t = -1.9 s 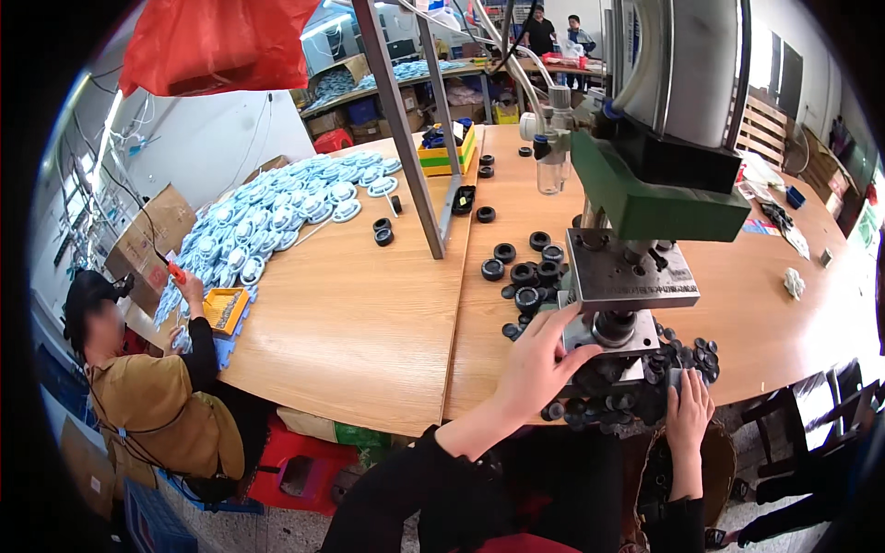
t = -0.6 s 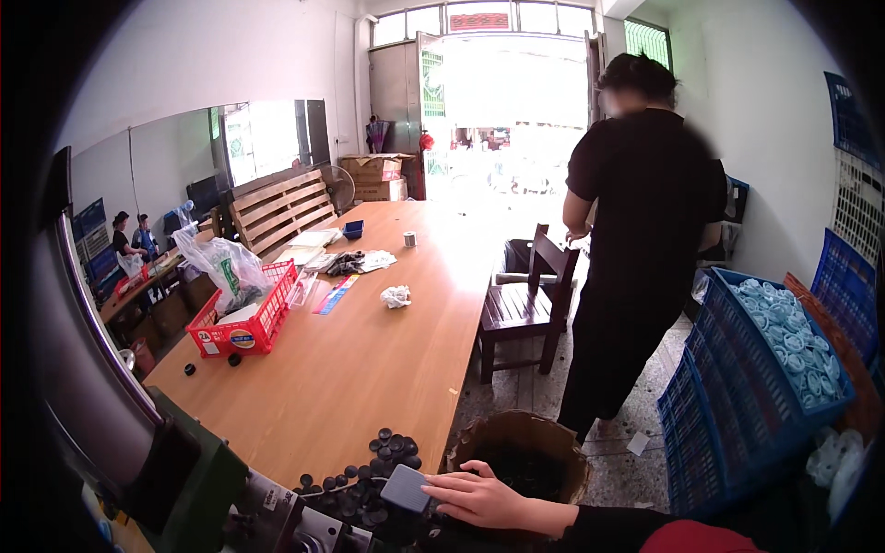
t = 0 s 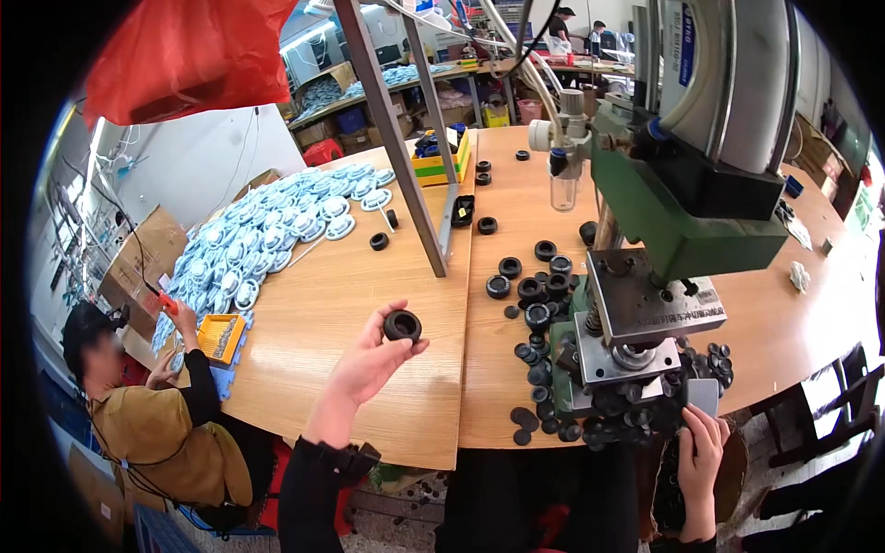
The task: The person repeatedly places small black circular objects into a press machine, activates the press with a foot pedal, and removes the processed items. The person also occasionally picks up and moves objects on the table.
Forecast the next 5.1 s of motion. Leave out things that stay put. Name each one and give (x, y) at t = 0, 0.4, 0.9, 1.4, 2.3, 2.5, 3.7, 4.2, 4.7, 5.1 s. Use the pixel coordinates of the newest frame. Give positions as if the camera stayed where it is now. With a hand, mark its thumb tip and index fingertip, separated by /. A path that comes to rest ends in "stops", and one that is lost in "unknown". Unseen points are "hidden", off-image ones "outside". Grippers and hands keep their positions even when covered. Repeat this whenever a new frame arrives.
black rubber toy tire: (633, 353) (625, 341) (697, 437) hidden hidden hidden hidden hidden hidden hidden
black rubber toy tire: (402, 326) (540, 435) (633, 350) (637, 346) hidden hidden (628, 347) stops
black rubber toy tire: (379, 241) (379, 241) (379, 241) (379, 241) (379, 241) (372, 244) (503, 351) stops
black rubber toy tire: (391, 218) (391, 218) (391, 218) (391, 218) (391, 218) (391, 218) (391, 218) (388, 222) (387, 247) (499, 339)
left hand: (409, 335)/(410, 305) (523, 465)/(518, 401) (624, 367)/(606, 329) (638, 356)/(619, 325) (395, 263)/(374, 240) (388, 258)/(369, 240) (462, 362)/(446, 321) (403, 241)/(394, 222) (400, 256)/(393, 241) (510, 357)/(502, 317)
right hand: (685, 432)/(689, 414) (624, 350)/(661, 321) (690, 449)/(718, 424) (701, 454)/(740, 427) (739, 467)/(746, 451) (742, 478)/(749, 463) (587, 432)/(591, 420) (533, 479)/(523, 462) (557, 479)/(547, 465) (567, 509)/(556, 498)

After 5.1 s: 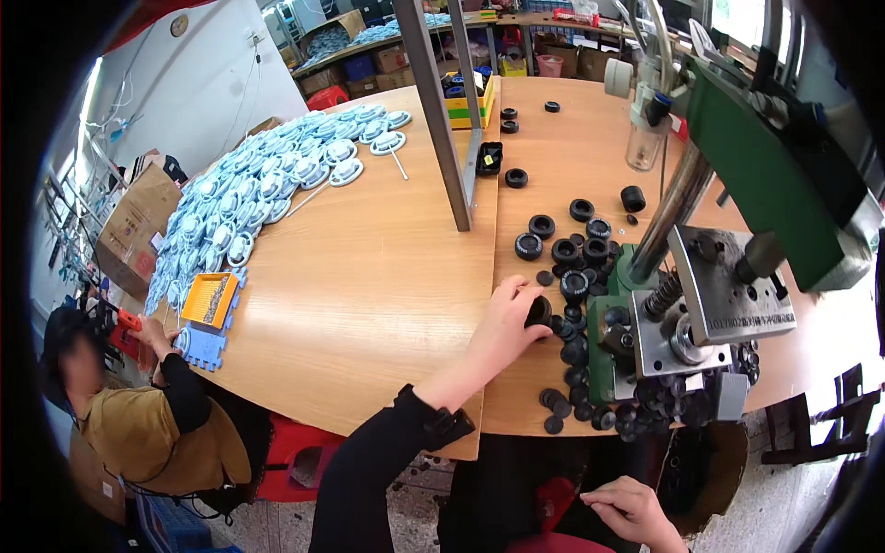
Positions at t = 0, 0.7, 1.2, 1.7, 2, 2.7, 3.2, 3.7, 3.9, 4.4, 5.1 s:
black rubber toy tire: (687, 341) (687, 341) (692, 327) (726, 457) hidden hidden hidden hidden hidden hidden hidden
black rubber toy tire: (538, 324) (538, 324) (538, 324) (538, 324) (538, 324) (544, 327) (522, 316) (618, 339) (636, 326) (657, 317) (702, 349)
black rubber toy tire: (536, 311) (531, 313) (589, 424) (669, 327) (680, 321) (677, 336) (677, 336) (680, 329) (720, 407) hidden hidden
left hand: (545, 331)/(540, 284) (534, 325)/(536, 287) (585, 455)/(587, 383) (671, 355)/(656, 303) (691, 345)/(676, 307) (567, 340)/(557, 304) (537, 331)/(528, 297) (618, 366)/(619, 313) (630, 346)/(630, 297) (649, 327)/(640, 286) (642, 363)/(628, 321)
right hand: (594, 508)/(587, 497) (659, 501)/(660, 491) (672, 328)/(715, 300) (718, 462)/(741, 446) (726, 483)/(750, 469) (719, 401)/(729, 383) (719, 398)/(743, 369) (666, 351)/(704, 316) (708, 414)/(736, 394) (717, 459)/(742, 452) (714, 402)/(729, 383)

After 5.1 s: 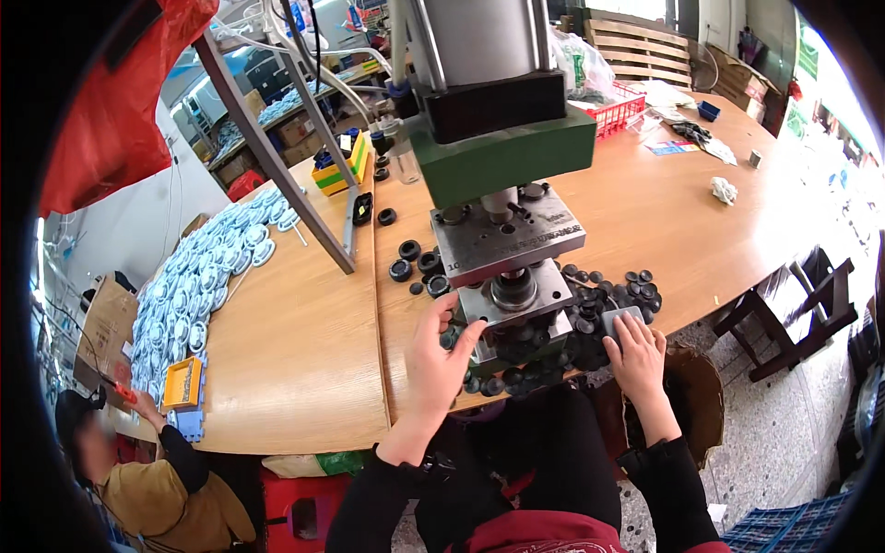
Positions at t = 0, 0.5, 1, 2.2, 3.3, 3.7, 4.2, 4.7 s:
black rubber toy tire: (437, 286) (442, 284) (400, 306) (509, 287) stops
left hand: (478, 324)/(451, 294) (438, 299)/(437, 274) (404, 314)/(398, 285) (531, 300)/(496, 273) (465, 267)/(465, 272) (471, 273)/(473, 274) (454, 297)/(466, 294) (450, 301)/(461, 299)
right hand: (610, 340)/(622, 317) (620, 348)/(623, 326) (532, 308)/(556, 271) (637, 366)/(648, 338) (448, 466)/(435, 441) (456, 481)/(438, 453) (466, 503)/(419, 458) (465, 527)/(409, 465)

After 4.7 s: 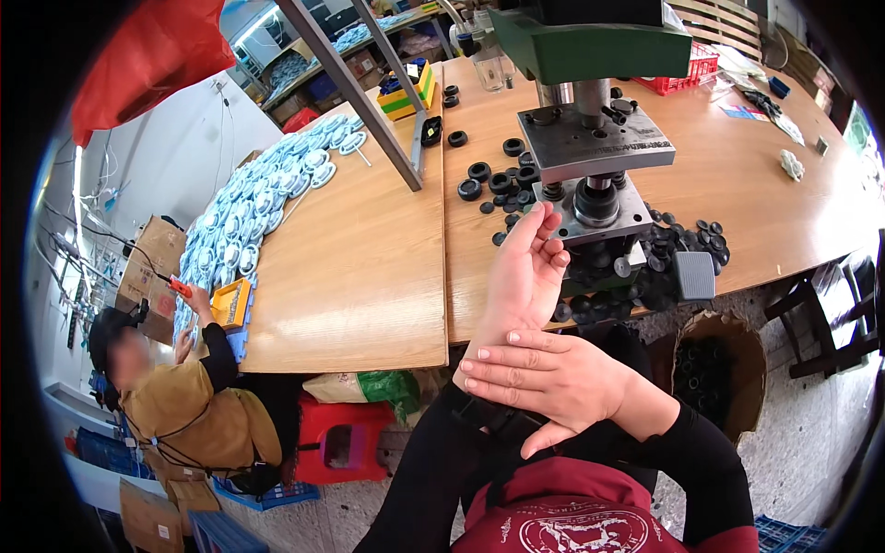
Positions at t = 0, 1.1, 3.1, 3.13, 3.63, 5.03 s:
black rubber toy tire: (596, 202) (596, 202) (730, 364) (728, 372) hidden hidden
black rubber toy tire: (501, 182) hidden (583, 204) (585, 203) (591, 204) (635, 239)
black rubber toy tire: (480, 171) (480, 171) (480, 171) (480, 171) (480, 171) (554, 220)
left hand: (534, 206)/(545, 207) (503, 193)/(497, 182) (597, 222)/(578, 187) (600, 219)/(582, 184) (595, 219)/(570, 190) (572, 231)/(556, 190)
right hand: (519, 456)/(472, 376) (705, 311)/(708, 304) (717, 374)/(750, 346) (722, 383)/(758, 356) (686, 284)/(702, 255) (621, 259)/(650, 218)

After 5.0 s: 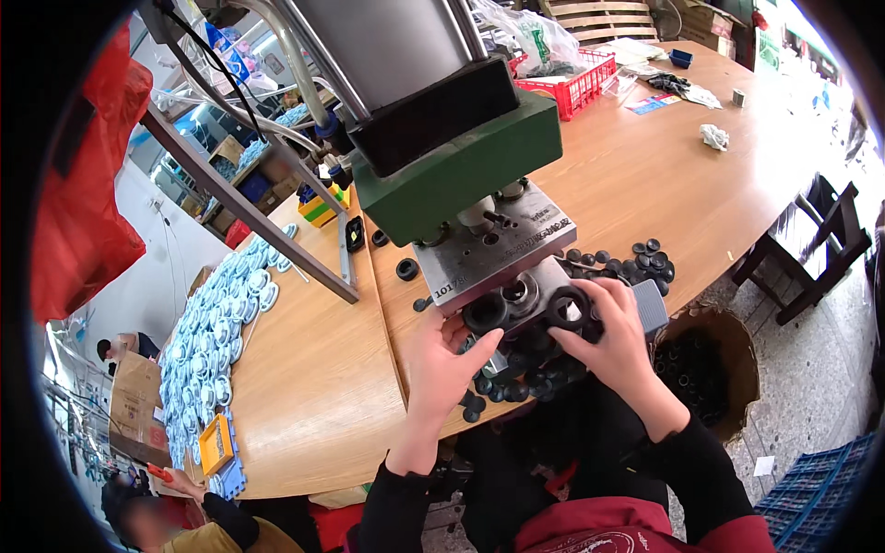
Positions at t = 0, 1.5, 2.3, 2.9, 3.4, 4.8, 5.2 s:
black rubber toy tire: (484, 312) (551, 301) (543, 299) hidden hidden hidden hidden
black rubber toy tire: (407, 270) (406, 269) (446, 364) (513, 292) (515, 294) (529, 297) (672, 346)
black rubber toy tire: hidden (459, 259) hidden hidden hidden (410, 307) (511, 298)
left hand: (498, 332)/(473, 292) (417, 288)/(402, 266) (457, 391)/(436, 341) (528, 301)/(500, 277) (497, 320)/(468, 297) (417, 320)/(415, 287) (529, 318)/(501, 286)
right hand: (559, 333)/(578, 283) (650, 331)/(656, 301) (499, 301)/(530, 264) (705, 374)/(732, 343) (632, 317)/(642, 290) (508, 304)/(529, 272) (661, 360)/(680, 327)

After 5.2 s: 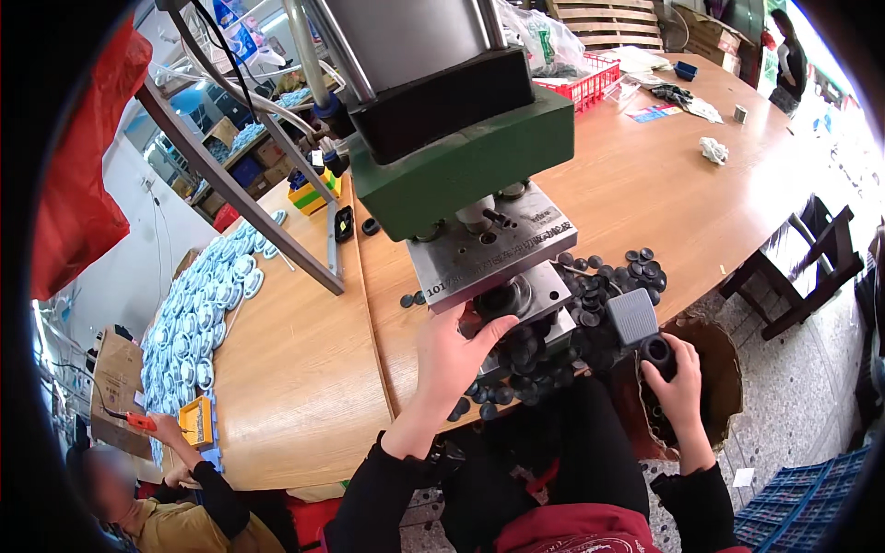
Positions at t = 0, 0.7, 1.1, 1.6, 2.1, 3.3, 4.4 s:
black rubber toy tire: (438, 238) (438, 238) (438, 238) (429, 244) (359, 294) (504, 292) hidden
left hand: (515, 321)/(487, 287) (492, 320)/(462, 296) (428, 265)/(426, 246) (438, 250)/(426, 247) (359, 301)/(356, 300) (517, 303)/(487, 281) (437, 237)/(427, 222)
right hand: (645, 368)/(666, 336) (616, 329)/(626, 300) (641, 340)/(645, 308) (598, 333)/(597, 295) (511, 314)/(529, 272) (624, 334)/(632, 302) (664, 344)/(666, 322)

